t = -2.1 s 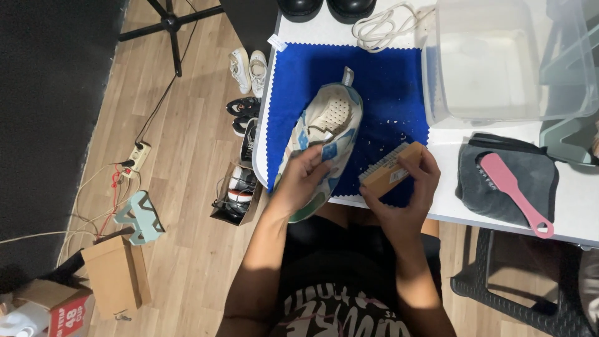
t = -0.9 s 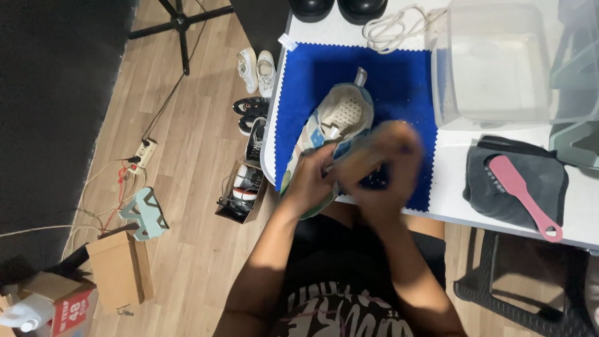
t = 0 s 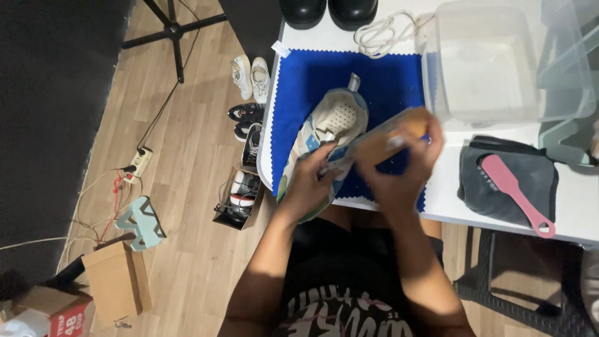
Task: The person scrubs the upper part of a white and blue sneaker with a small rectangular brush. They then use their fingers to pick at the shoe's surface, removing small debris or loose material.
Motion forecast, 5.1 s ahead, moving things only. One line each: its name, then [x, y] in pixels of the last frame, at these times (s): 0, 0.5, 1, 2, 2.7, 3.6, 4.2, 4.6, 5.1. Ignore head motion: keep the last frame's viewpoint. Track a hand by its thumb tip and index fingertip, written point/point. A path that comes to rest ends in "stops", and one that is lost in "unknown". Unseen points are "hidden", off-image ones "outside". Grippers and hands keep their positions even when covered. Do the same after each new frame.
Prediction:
rectangular wooden brush: [391, 138] [389, 155] [381, 143] [371, 139] [387, 131] [369, 141] [376, 139] [386, 135] [389, 134]
left hand: [344, 165]/[346, 141] [348, 165]/[350, 150] [337, 155]/[348, 150] [333, 166]/[341, 144] [331, 160]/[345, 147] stops
right hand: [356, 151]/[396, 136] [356, 166]/[398, 145] [350, 151]/[391, 131] [337, 155]/[365, 133] [354, 144]/[381, 123] [338, 162]/[367, 137] [341, 152]/[387, 135] [353, 145]/[387, 127] [349, 143]/[380, 121]

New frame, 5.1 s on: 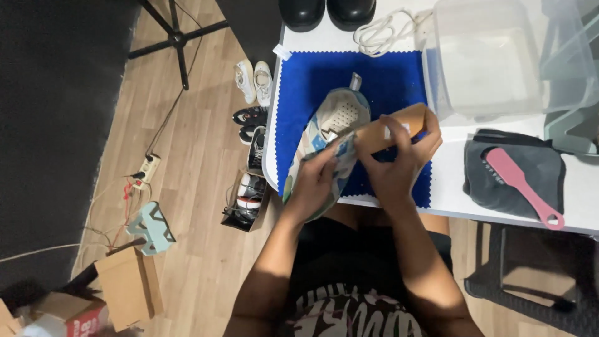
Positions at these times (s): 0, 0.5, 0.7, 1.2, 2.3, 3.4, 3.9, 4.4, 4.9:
rectangular wooden brush: [392, 130] [387, 138] [397, 158] [389, 160] [357, 142] [380, 159] [366, 168] stops
left hand: [334, 158]/[347, 142] [335, 155]/[344, 139] [337, 153]/[344, 138] [328, 146]/[335, 171] [340, 147]/[336, 166] [333, 150]/[338, 165] [334, 149]/[340, 159] [343, 153]/[344, 169] [336, 151]/[342, 163]
right hand: [353, 141]/[383, 118] [347, 152]/[380, 132] [361, 169]/[392, 155] [360, 174]/[388, 153] [336, 168]/[342, 143] [360, 189]/[363, 150] [351, 196]/[344, 152] [349, 203]/[345, 160] [348, 205]/[347, 157]

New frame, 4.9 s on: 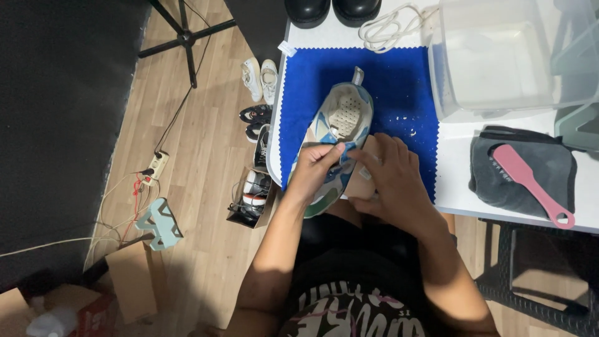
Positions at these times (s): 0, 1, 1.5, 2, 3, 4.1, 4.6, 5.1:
rectangular wooden brush: [367, 168] [357, 188] [365, 171] [365, 171] [367, 170] [407, 148] [368, 139] [400, 128]
left hand: [340, 147]/[345, 159] [337, 146]/[343, 160] [344, 156]/[351, 155] [338, 158]/[348, 152] [345, 153]/[356, 155] [352, 165]/[359, 144] [349, 165]/[359, 148] [355, 163]/[358, 149]
right hand: [351, 201]/[350, 152] [343, 221]/[339, 169] [353, 201]/[348, 138] [350, 197]/[349, 138] [350, 198]/[351, 138] [375, 168]/[422, 129] [347, 162]/[367, 128] [365, 147]/[402, 119]

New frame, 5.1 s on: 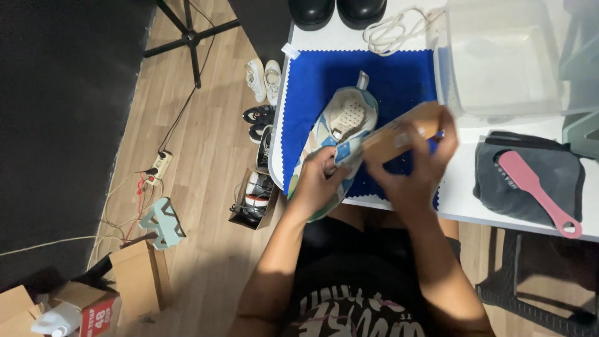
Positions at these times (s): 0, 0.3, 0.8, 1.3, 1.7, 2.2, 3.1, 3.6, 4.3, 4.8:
rectangular wooden brush: [402, 134] [387, 147] [389, 149] [390, 150] [390, 151] [390, 150] [410, 151] [372, 141] [380, 135] [379, 157]
left hand: [356, 167]/[358, 154] [347, 158]/[350, 158] [340, 153]/[350, 157] [341, 155]/[351, 160] [342, 154]/[354, 157] [343, 159]/[349, 163] [351, 162]/[352, 146] [346, 167]/[356, 147] [351, 164]/[359, 143] [341, 146]/[352, 136]
right hand: [366, 152]/[403, 124] [357, 162]/[388, 134] [358, 163]/[391, 136] [358, 164]/[391, 137] [358, 163]/[392, 138] [359, 164]/[392, 137] [377, 159]/[419, 142] [340, 159]/[370, 136] [351, 149]/[377, 125] [350, 171]/[377, 149]

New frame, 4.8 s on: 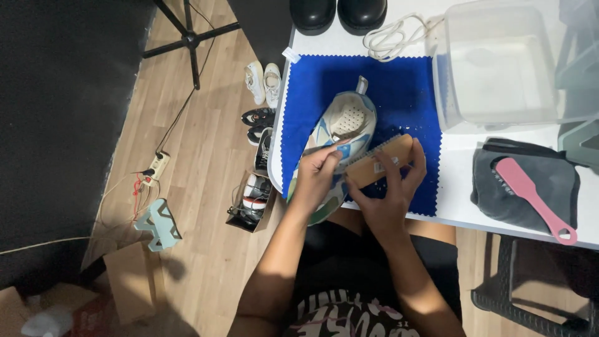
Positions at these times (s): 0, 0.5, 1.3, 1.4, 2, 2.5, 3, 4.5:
rectangular wooden brush: [379, 161] [378, 162] [378, 162] [378, 161] [377, 162] [378, 161] [387, 158] [372, 149]
left hand: [342, 150]/[352, 140] [344, 158]/[354, 158] [344, 159]/[352, 159] [341, 158]/[351, 159] [342, 161]/[352, 161] [344, 164]/[353, 155] [353, 171]/[357, 152] [344, 166]/[354, 159]
right hand: [350, 175]/[378, 153] [349, 176]/[374, 154] [347, 176]/[373, 153] [347, 176]/[373, 153] [347, 176]/[373, 153] [348, 176]/[373, 151] [361, 167]/[391, 147] [339, 165]/[380, 138]

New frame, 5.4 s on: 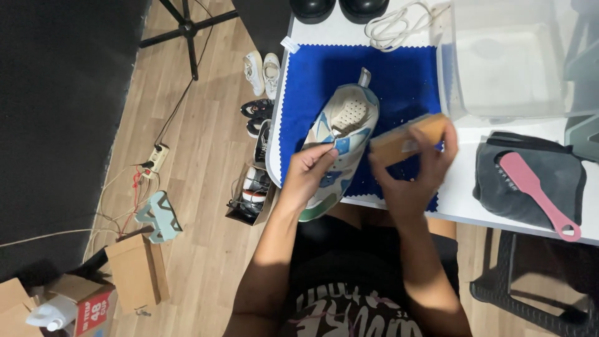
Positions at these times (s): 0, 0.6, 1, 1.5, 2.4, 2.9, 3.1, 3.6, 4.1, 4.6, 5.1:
rectangular wooden brush: [408, 140] [368, 147] [396, 150] [380, 156] [390, 153] [363, 145] [406, 132] [406, 141] [356, 154] [351, 141] [353, 149]
left hand: [336, 151]/[343, 147] [338, 137]/[352, 165] [340, 164]/[344, 152] [334, 158]/[339, 150] [350, 173]/[353, 145] [342, 175]/[347, 144] [349, 169]/[350, 143] [332, 146]/[341, 155] [323, 133]/[357, 145] [319, 129]/[342, 173] [316, 134]/[350, 159]
right hand: [372, 152]/[410, 133] [342, 172]/[366, 142] [362, 169]/[394, 144] [348, 172]/[373, 148] [358, 163]/[389, 142] [339, 164]/[358, 139] [364, 138]/[403, 120] [374, 149]/[403, 134] [329, 177]/[347, 152] [339, 156]/[368, 104] [341, 171]/[356, 128]

